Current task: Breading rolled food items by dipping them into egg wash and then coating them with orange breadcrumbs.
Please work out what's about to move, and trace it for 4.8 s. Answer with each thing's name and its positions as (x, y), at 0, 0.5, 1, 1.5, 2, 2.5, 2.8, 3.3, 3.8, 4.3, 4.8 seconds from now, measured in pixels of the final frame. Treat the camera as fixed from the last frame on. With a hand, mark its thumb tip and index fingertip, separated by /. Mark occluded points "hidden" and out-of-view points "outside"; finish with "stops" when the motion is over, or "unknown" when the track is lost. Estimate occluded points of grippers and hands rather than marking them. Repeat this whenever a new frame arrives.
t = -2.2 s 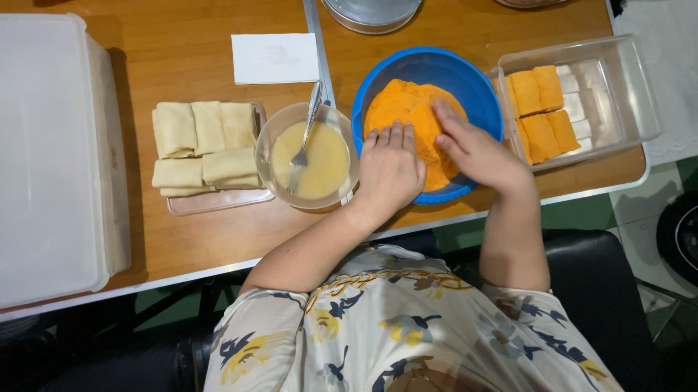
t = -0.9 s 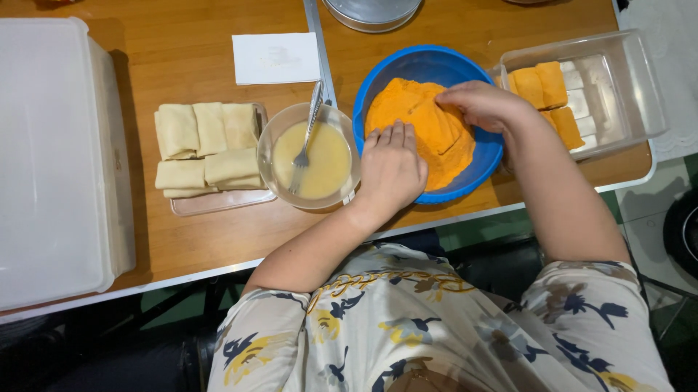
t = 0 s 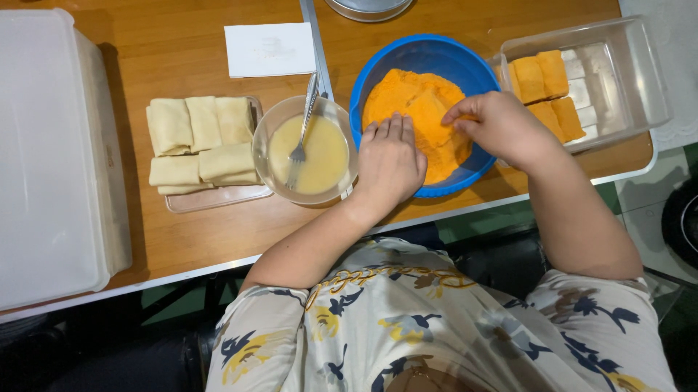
breadcrumb-coated roll: (430, 118) (430, 118) (433, 122) (434, 124) (441, 112) (441, 112) (445, 83) (430, 108) stops
left hand: (415, 151)/(404, 118) (415, 152)/(405, 118) (415, 151)/(404, 123) (415, 151)/(404, 123) (415, 151)/(404, 123) (414, 151)/(403, 123) (412, 149)/(393, 96) (411, 141)/(400, 92) (411, 154)/(396, 93) (399, 147)/(394, 137) (424, 129)/(413, 120)
right hand: (457, 123)/(448, 120) (461, 126)/(452, 121) (420, 103)/(420, 104) (437, 141)/(426, 122) (440, 127)/(436, 96) (439, 128)/(437, 99) (436, 103)/(445, 74) (444, 123)/(435, 99) (445, 129)/(445, 93) (439, 151)/(442, 122) (437, 125)/(441, 104)

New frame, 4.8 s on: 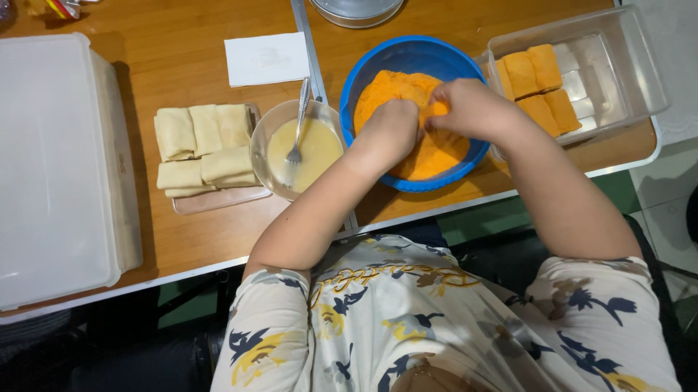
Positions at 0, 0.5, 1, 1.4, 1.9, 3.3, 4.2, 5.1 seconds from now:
breadcrumb-coated roll: (421, 111) (421, 111) (421, 111) (421, 111) (421, 111) (421, 111) (420, 116) (414, 124)
left hand: (418, 132)/(408, 124) (407, 109)/(400, 99) (408, 160)/(396, 140) (399, 143)/(397, 140) (408, 109)/(403, 93) (396, 58)/(395, 71) (412, 94)/(415, 88) (405, 100)/(410, 93)
right hand: (431, 128)/(435, 107) (450, 111)/(444, 94) (427, 169)/(445, 145) (432, 153)/(436, 130) (428, 100)/(421, 84) (422, 69)/(416, 75) (428, 104)/(416, 84) (423, 147)/(419, 111)

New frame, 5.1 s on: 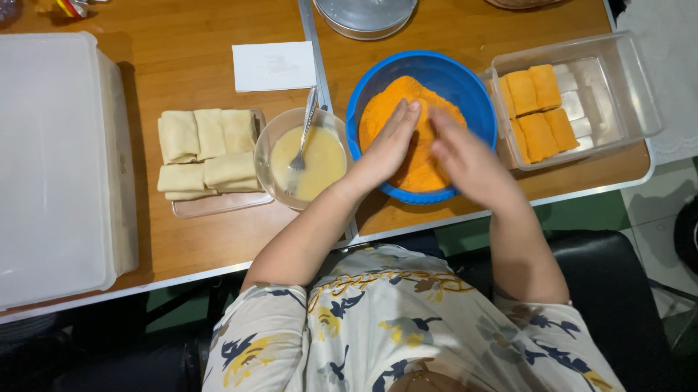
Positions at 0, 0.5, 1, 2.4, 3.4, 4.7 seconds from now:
breadcrumb-coated roll: (423, 131) (424, 124) (433, 117) (436, 119) (431, 130) (427, 121)
left hand: (412, 107)/(416, 101) (418, 94)/(431, 97) (436, 141)/(414, 81) (397, 133)/(407, 86) (414, 144)/(415, 105) (400, 137)/(404, 96)
right hand: (429, 154)/(426, 118) (438, 105)/(434, 96) (436, 136)/(439, 88) (429, 130)/(435, 107) (426, 143)/(428, 117) (425, 140)/(428, 113)

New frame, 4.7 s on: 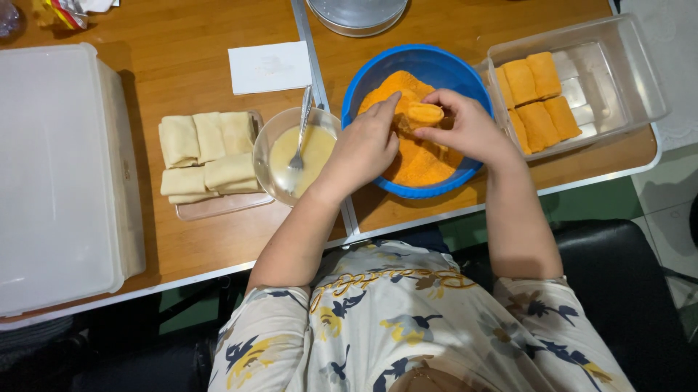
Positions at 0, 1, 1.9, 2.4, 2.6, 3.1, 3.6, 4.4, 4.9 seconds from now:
left hand: (392, 133)/(394, 92) (393, 136)/(403, 103) (403, 163)/(397, 150) (414, 117)/(412, 110) (394, 126)/(404, 98) (391, 136)/(399, 110) (393, 144)/(399, 116) (390, 144)/(397, 119) (410, 154)/(411, 123)
right hand: (418, 135)/(420, 108) (439, 109)/(447, 90) (432, 158)/(439, 138) (431, 119)/(431, 100) (432, 117)/(423, 92) (412, 164)/(402, 139) (410, 158)/(404, 125) (440, 116)/(434, 87) (419, 158)/(437, 118)

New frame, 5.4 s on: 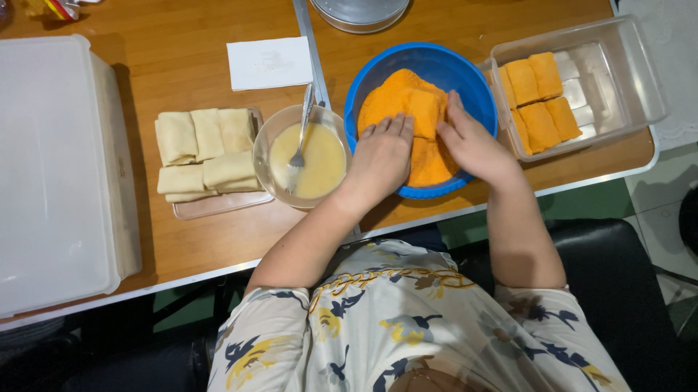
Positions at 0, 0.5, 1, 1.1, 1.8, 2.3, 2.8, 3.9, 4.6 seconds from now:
left hand: (402, 147)/(408, 116) (390, 120)/(387, 104) (417, 106)/(416, 102) (425, 97)/(423, 85) (429, 86)/(424, 87) (406, 78)/(397, 74) (406, 81)/(396, 74) (412, 54)/(417, 65) (426, 129)/(420, 98)
right hand: (438, 124)/(450, 94) (437, 134)/(438, 114) (437, 106)/(441, 95) (438, 103)/(441, 83) (439, 90)/(425, 82) (408, 121)/(419, 83) (406, 132)/(420, 88) (434, 56)/(420, 62) (430, 96)/(431, 74)

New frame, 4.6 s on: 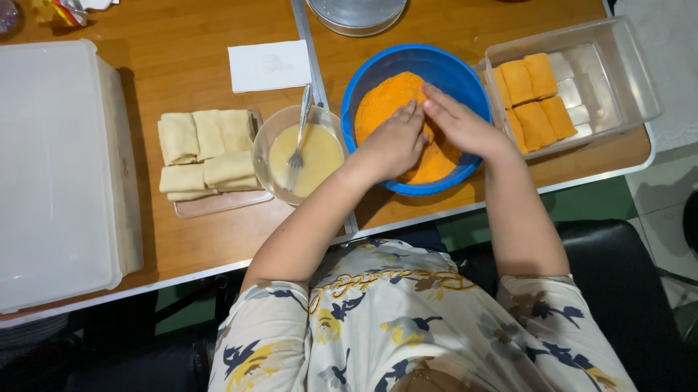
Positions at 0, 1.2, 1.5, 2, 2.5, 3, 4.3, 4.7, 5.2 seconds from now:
breadcrumb-coated roll: (425, 122) (434, 134) (435, 129) (435, 132) (417, 132) (405, 129) (409, 128) stops
left hand: (426, 134)/(420, 103) (409, 154)/(412, 139) (405, 155)/(409, 138) (403, 152)/(406, 134) (388, 149)/(391, 108) (385, 145)/(389, 109) (393, 130)/(389, 123) (398, 140)/(406, 125) (404, 130)/(400, 116)
right hand: (429, 101)/(430, 80) (435, 130)/(429, 116) (431, 139)/(430, 110) (434, 136)/(442, 112) (428, 141)/(431, 113) (407, 148)/(408, 119) (407, 132)/(401, 100) (414, 128)/(406, 105) (409, 138)/(405, 110)

